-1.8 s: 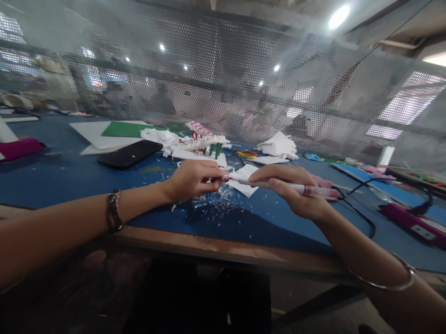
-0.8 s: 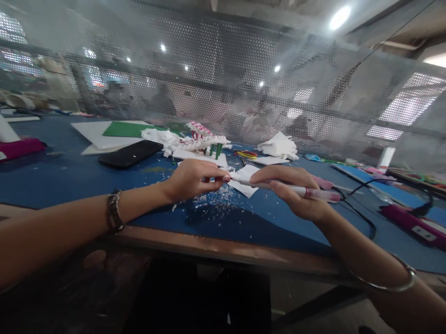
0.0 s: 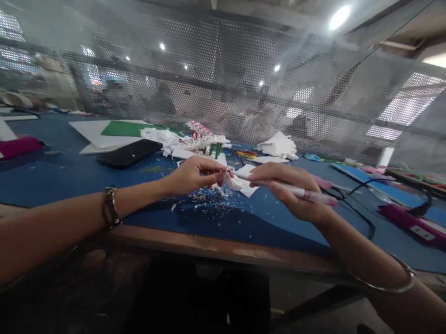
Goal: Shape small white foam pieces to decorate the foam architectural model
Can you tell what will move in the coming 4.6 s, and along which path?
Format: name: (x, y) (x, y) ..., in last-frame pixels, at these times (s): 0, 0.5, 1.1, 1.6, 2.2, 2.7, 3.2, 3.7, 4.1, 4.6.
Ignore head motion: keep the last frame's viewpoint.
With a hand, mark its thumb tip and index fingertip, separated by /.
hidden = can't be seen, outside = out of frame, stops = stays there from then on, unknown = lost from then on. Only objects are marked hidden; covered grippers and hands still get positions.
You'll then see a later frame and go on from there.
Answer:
crumpled white tissue: (234, 182) (221, 194) (212, 195) (213, 195) (212, 195) (217, 190) (237, 177) (238, 176) (237, 175) (226, 183)
left hand: (225, 176)/(228, 182) (223, 180)/(224, 190) (225, 181)/(212, 191) (225, 182)/(213, 190) (227, 187)/(214, 193) (229, 182)/(229, 185) (228, 180)/(233, 180) (226, 180)/(231, 180) (227, 179)/(231, 179) (227, 181)/(228, 185)

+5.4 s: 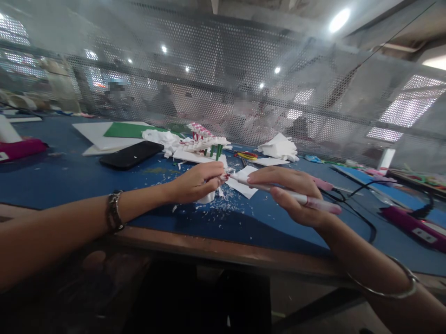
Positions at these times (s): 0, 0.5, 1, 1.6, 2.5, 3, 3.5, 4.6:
white marker with pink end: hidden hidden hidden hidden (281, 199) (278, 216) stops
yellow and red scissors: (246, 156) (246, 156) (246, 156) (246, 156) (246, 156) (246, 156) (236, 151) (236, 166)
small white foam piece: (226, 174) (226, 179) (229, 182) (231, 183) (220, 161) (221, 160) (222, 164) (212, 150)
crumpled white tissue: (208, 196) (237, 180) (240, 182) (243, 179) (222, 164) (223, 161) (223, 167) hidden
left hand: (224, 178)/(214, 188) (225, 180)/(217, 191) (226, 188)/(230, 190) (227, 188)/(235, 189) (220, 165)/(219, 173) (221, 166)/(222, 172) (221, 166)/(223, 173) (215, 150)/(213, 159)
right hand: (268, 190)/(248, 189) (269, 190)/(248, 191) (270, 191)/(250, 193) (274, 185)/(252, 189) (282, 199)/(267, 199) (241, 154)/(241, 151) (236, 155)/(237, 153) (227, 189)/(240, 182)

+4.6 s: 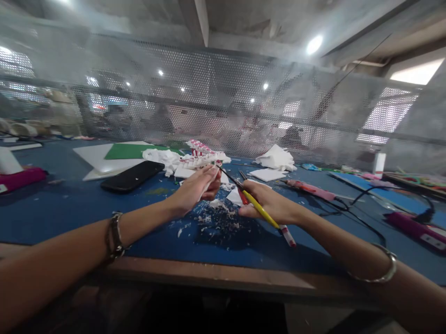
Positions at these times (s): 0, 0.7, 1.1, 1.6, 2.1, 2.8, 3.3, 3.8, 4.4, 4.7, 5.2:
yellow and red scissors: (247, 194) (250, 200) (251, 201) (252, 206) (249, 207) (246, 210) (246, 210) (260, 189) (256, 172) (237, 174) (247, 176)
small white foam piece: (216, 170) (223, 179) (223, 181) (224, 187) (224, 190) (225, 196) (225, 202) hidden hidden hidden (238, 183)
left hand: (219, 170)/(218, 179) (225, 180)/(222, 188) (223, 182)/(222, 189) (225, 191)/(222, 199) (227, 192)/(224, 202) (224, 196)/(218, 209) (227, 202)/(217, 214) (213, 194)/(213, 186) (198, 160)/(199, 159) (200, 168)/(201, 165) (238, 184)/(239, 180)
right hand: (234, 209)/(244, 200) (235, 204)/(243, 199) (238, 203)/(247, 199) (232, 207)/(251, 207) (227, 222)/(246, 209) (224, 209)/(247, 213) (228, 208)/(248, 211) (252, 187)/(265, 194) (249, 172)/(256, 171) (238, 170)/(240, 166) (249, 193)/(243, 175)

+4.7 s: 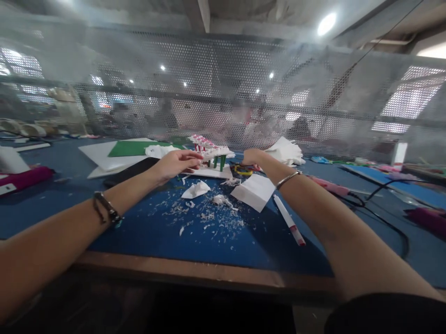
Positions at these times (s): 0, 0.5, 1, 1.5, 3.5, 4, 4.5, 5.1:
pink glue gun: (330, 186) (330, 186) (330, 186) (330, 186) (326, 186) (328, 157) (302, 141) (286, 149)
small white foam piece: hidden (241, 179) (252, 183) (259, 188) (205, 142) (206, 153) (215, 153) (230, 164)
left hand: (201, 163)/(203, 161) (242, 181)/(243, 176) (256, 182)/(250, 186) (258, 190)/(260, 192) (205, 139)/(206, 147) (203, 151)/(205, 164) (213, 154)/(216, 158) (233, 165)/(230, 167)
right hand: (242, 165)/(244, 161) (254, 191)/(247, 170) (252, 192)/(244, 186) (252, 194)/(242, 189) (317, 181)/(341, 185) (321, 167)/(335, 174) (295, 160)/(311, 159) (280, 170)/(287, 157)

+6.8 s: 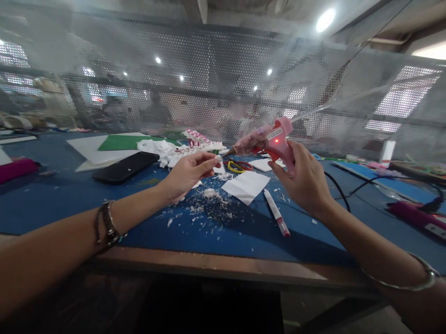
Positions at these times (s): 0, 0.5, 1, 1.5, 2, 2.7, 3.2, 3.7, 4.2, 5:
pink glue gun: (272, 140) (301, 142) (303, 176) hidden hidden hidden hidden hidden hidden hidden
foam architectural model: (201, 148) (201, 148) (201, 148) (201, 148) (205, 139) (206, 142) (205, 142) stops
small white foam piece: (218, 159) (210, 149) (191, 151) (198, 149) hidden hidden hidden hidden hidden hidden
left hand: (220, 161)/(219, 162) (212, 154)/(211, 154) (190, 155)/(190, 151) (197, 148)/(196, 150) unknown
right hand: (272, 163)/(277, 140) (294, 155)/(305, 146) (295, 170)/(310, 178) (234, 150)/(216, 137) (215, 149)/(208, 146) (212, 155)/(207, 149) stops

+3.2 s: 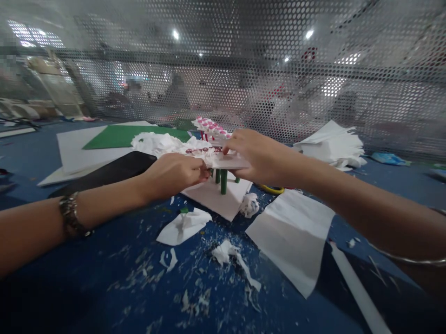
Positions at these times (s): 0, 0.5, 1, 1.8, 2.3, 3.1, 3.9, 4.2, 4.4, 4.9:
foam architectural model: (215, 164) (215, 164) (215, 165) (214, 165) (215, 165) (211, 165) (210, 158) (212, 153) (210, 151) (176, 186)
right hand: (232, 170)/(223, 158) (230, 169)/(223, 158) (232, 170)/(224, 159) (233, 170)/(224, 159) (231, 171)/(224, 160) (233, 169)/(224, 158) (249, 147)/(236, 146) (261, 139)/(243, 132) (270, 137)/(252, 124) (249, 207)/(245, 170)

